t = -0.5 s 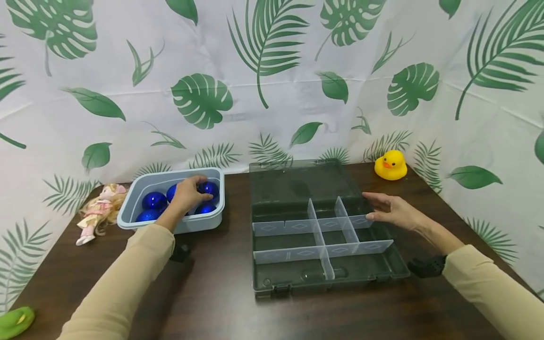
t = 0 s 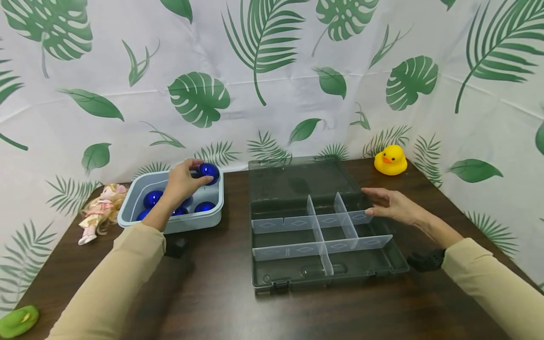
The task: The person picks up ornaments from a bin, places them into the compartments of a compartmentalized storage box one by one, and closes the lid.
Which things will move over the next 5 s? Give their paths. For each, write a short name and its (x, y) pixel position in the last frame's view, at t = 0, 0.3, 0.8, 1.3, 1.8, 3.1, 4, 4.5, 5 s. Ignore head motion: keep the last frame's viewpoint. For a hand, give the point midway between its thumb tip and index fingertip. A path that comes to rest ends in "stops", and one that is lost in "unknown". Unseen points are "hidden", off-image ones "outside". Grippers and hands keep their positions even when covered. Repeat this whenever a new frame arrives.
shiny blue ball ornament: (208, 174) (245, 162) (338, 173) (364, 179) (356, 198) (351, 205) stops
left hand: (210, 170) (248, 159) (341, 170) (368, 175) (361, 194) (210, 189) (198, 185) (202, 190) (211, 201)

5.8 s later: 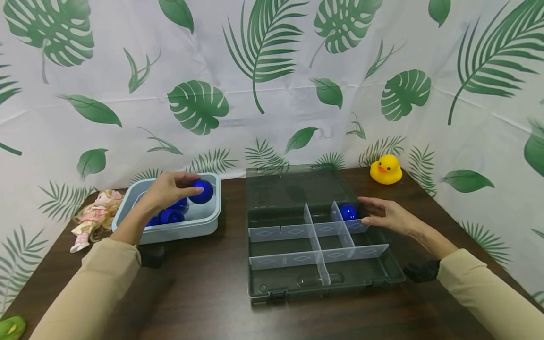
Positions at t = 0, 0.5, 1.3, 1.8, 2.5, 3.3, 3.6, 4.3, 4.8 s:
matte blue ball ornament: (201, 192) (283, 178) (330, 209) (321, 216) stops
matte blue ball ornament: (179, 204) (179, 204) (179, 204) (179, 204) (179, 204) (180, 200) (182, 195) (246, 185) (270, 199)
left hand: (206, 184) (285, 170) (335, 202) (323, 203) (189, 182) (186, 194) (187, 188) (247, 178) (272, 192)

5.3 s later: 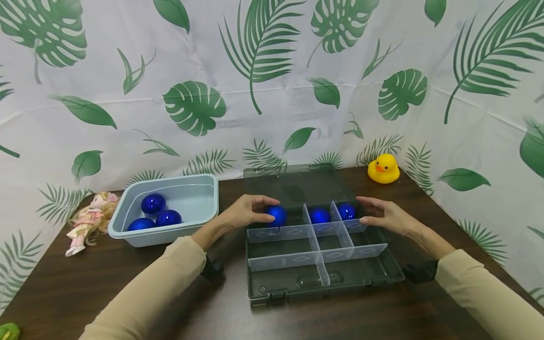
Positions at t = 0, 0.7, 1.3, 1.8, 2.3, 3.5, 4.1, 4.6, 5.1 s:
shiny blue ball ornament: (168, 218) (168, 218) (168, 218) (177, 217) (179, 204) (344, 196) (371, 215) (364, 230) (357, 236)
left hand: (278, 211) (235, 200) (173, 206) (182, 213) (183, 199) (347, 189) (376, 210) (372, 226) (367, 227)

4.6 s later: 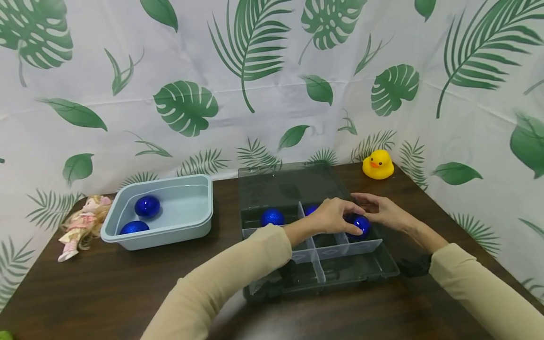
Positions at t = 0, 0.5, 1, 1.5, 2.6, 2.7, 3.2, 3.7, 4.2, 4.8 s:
shiny blue ball ornament: (147, 206) (147, 206) (147, 206) (147, 206) (147, 206) (147, 206) (150, 204) (154, 207) (180, 188) (283, 192)
left hand: (366, 222) (360, 224) (310, 206) (213, 195) (154, 193) (154, 193) (158, 198) (159, 199) (184, 181) (285, 185)

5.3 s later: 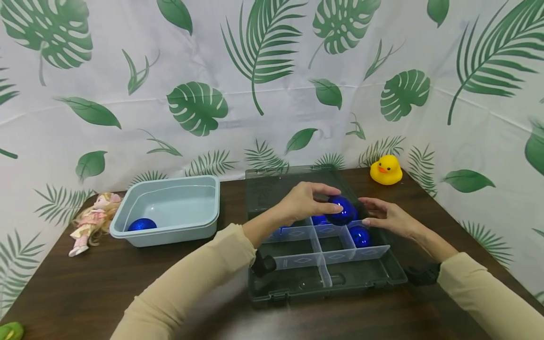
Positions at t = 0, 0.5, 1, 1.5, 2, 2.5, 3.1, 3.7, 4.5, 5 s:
shiny blue ball ornament: (339, 211) (335, 224) (333, 235) (330, 240) stops
matte blue ball ornament: (142, 225) (142, 225) (142, 225) (142, 225) (142, 225) (142, 225) (150, 222) (164, 210) (267, 217) (277, 236)
left hand: (343, 201) (342, 217) (341, 230) (302, 217) (185, 200) (155, 206) (162, 219) (172, 202) (268, 205) (282, 228)

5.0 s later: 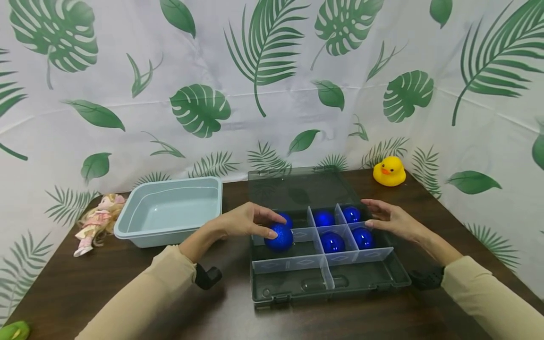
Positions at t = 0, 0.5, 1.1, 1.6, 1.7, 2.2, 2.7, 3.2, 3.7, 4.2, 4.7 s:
gray lidded compartment storage box: (323, 249) (323, 249) (323, 249) (323, 249) (322, 253) (322, 255) (322, 251) (323, 250) (320, 239) (311, 220) (310, 219)
left hand: (284, 229) (282, 240) (257, 193) (252, 178) (253, 180) (253, 183) (249, 168) (249, 199) (257, 236) (255, 225) (257, 227)
right hand: (367, 210) (366, 210) (369, 198) (358, 182) (356, 182) (352, 179) (363, 165) (390, 193) (385, 220) (369, 209) (367, 209)

